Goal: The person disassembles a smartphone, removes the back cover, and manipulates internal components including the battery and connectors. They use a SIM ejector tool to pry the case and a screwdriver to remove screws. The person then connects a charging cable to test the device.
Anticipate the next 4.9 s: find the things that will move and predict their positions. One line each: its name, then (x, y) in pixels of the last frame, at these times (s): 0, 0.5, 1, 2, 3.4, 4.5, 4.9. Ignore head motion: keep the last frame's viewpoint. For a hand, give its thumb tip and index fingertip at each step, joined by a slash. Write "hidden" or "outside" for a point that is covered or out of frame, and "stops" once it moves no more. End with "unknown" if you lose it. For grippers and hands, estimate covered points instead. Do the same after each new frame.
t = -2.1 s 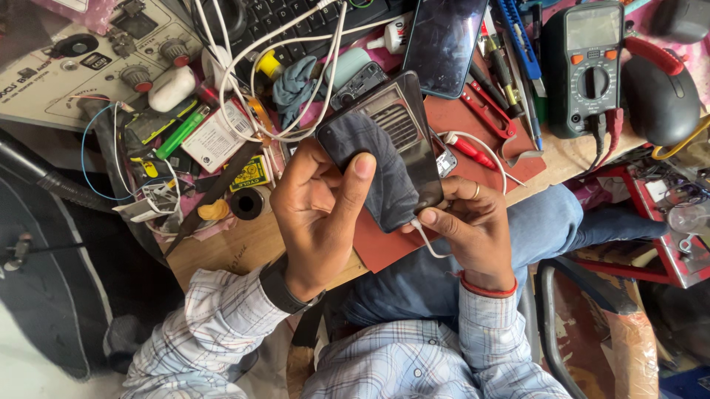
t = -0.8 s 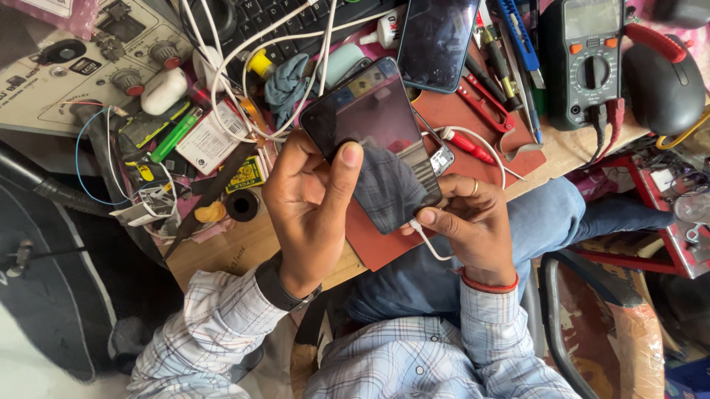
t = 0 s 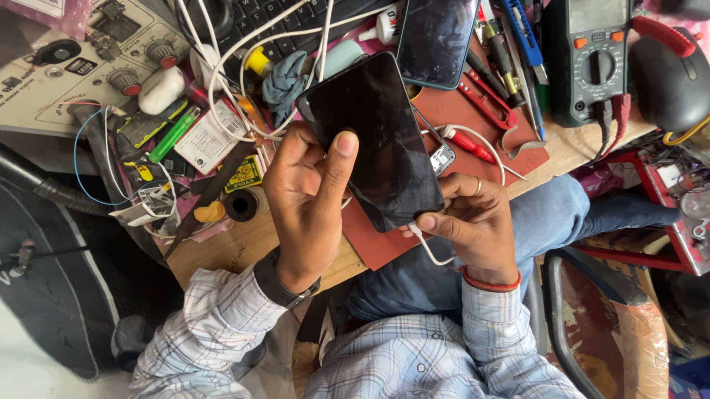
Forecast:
black smartphone with back cover removed: (375, 140) (376, 138) (378, 136) (378, 137) (342, 189) (344, 253) (362, 250)
white charging cable: (430, 255) (428, 252) (429, 250) (449, 243) (506, 193) (503, 197) (507, 191)
left hand: (347, 143)/(345, 143) (348, 139)/(349, 141) (367, 152)/(357, 127) (358, 159)/(347, 123) (275, 162)/(410, 107) (247, 280)/(389, 153) (260, 288)/(378, 161)
right hand: (424, 219)/(429, 206) (423, 218)/(425, 202) (424, 214)/(427, 196) (442, 215)/(436, 189) (405, 244)/(397, 230) (422, 275)/(410, 268) (433, 260)/(415, 252)

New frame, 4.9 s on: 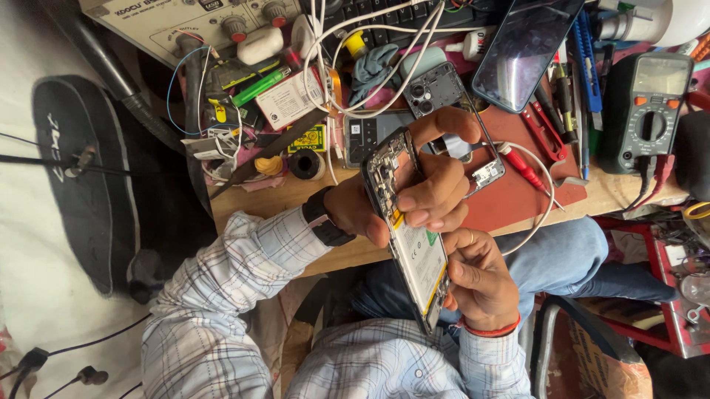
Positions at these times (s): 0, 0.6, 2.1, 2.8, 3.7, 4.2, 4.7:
black smartphone with back cover removed: (408, 231) (410, 240) (454, 210) (448, 207) (442, 193) (446, 191) (435, 208)
left hand: (344, 221)/(462, 145) (364, 250)/(453, 159) (446, 254)/(511, 170) (436, 248)/(486, 191) (459, 232)/(506, 139) (454, 231)/(499, 157) (392, 180)/(493, 108)
right hand: (459, 263)/(441, 255) (463, 279)/(441, 270) (454, 256)/(460, 248) (455, 253)/(459, 240) (450, 260)/(455, 235) (453, 253)/(457, 232) (459, 260)/(451, 243)

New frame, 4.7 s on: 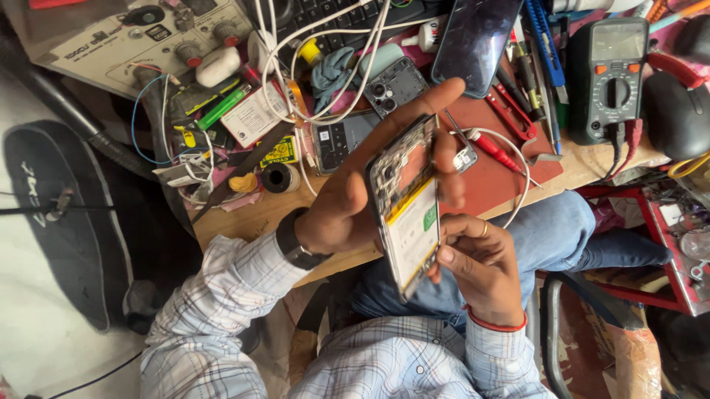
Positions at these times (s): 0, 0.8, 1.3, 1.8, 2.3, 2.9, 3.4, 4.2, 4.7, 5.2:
black smartphone with back cover removed: (407, 204) (378, 239) (382, 240) (360, 252) (357, 254) (360, 254) (364, 261) (367, 258) stops
left hand: (342, 188)/(444, 99) (320, 233)/(395, 139) (342, 236)/(385, 141) (330, 260)/(393, 148) (330, 255)/(384, 147) (334, 257)/(384, 154) (337, 257)/(384, 161) (337, 260)/(384, 171) (341, 260)/(386, 174) (333, 263)/(378, 178)
right hand: (444, 251)/(435, 235) (431, 267)/(415, 252) (430, 264)/(412, 254) (411, 285)/(401, 270) (405, 287)/(399, 271) (407, 287)/(400, 273) (413, 289)/(401, 268) (420, 286)/(406, 249) (422, 286)/(402, 264) (421, 282)/(406, 263)

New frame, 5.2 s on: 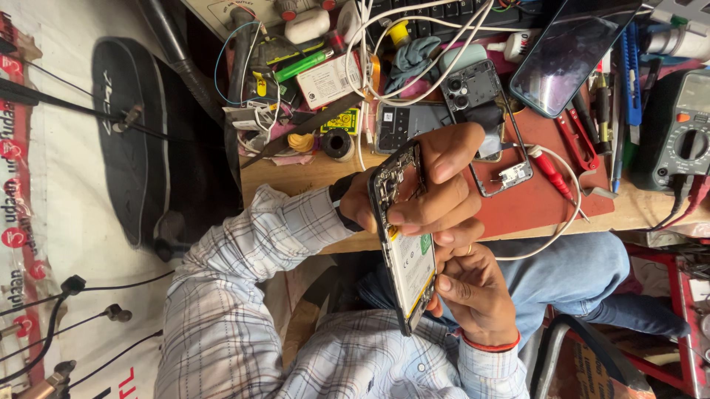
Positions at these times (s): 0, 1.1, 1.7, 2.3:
black smartphone with back cover removed: (405, 237) (441, 155) (439, 151) (440, 148)
white charging cable: (567, 226) (488, 241) (483, 234) (486, 229)
left hand: (392, 226)/(451, 160) (464, 176)/(467, 120) (473, 166)/(467, 120) (473, 166)/(461, 126)
right hand: (444, 282)/(432, 260) (475, 202)/(482, 193) (468, 186)/(476, 175) (467, 186)/(469, 175)

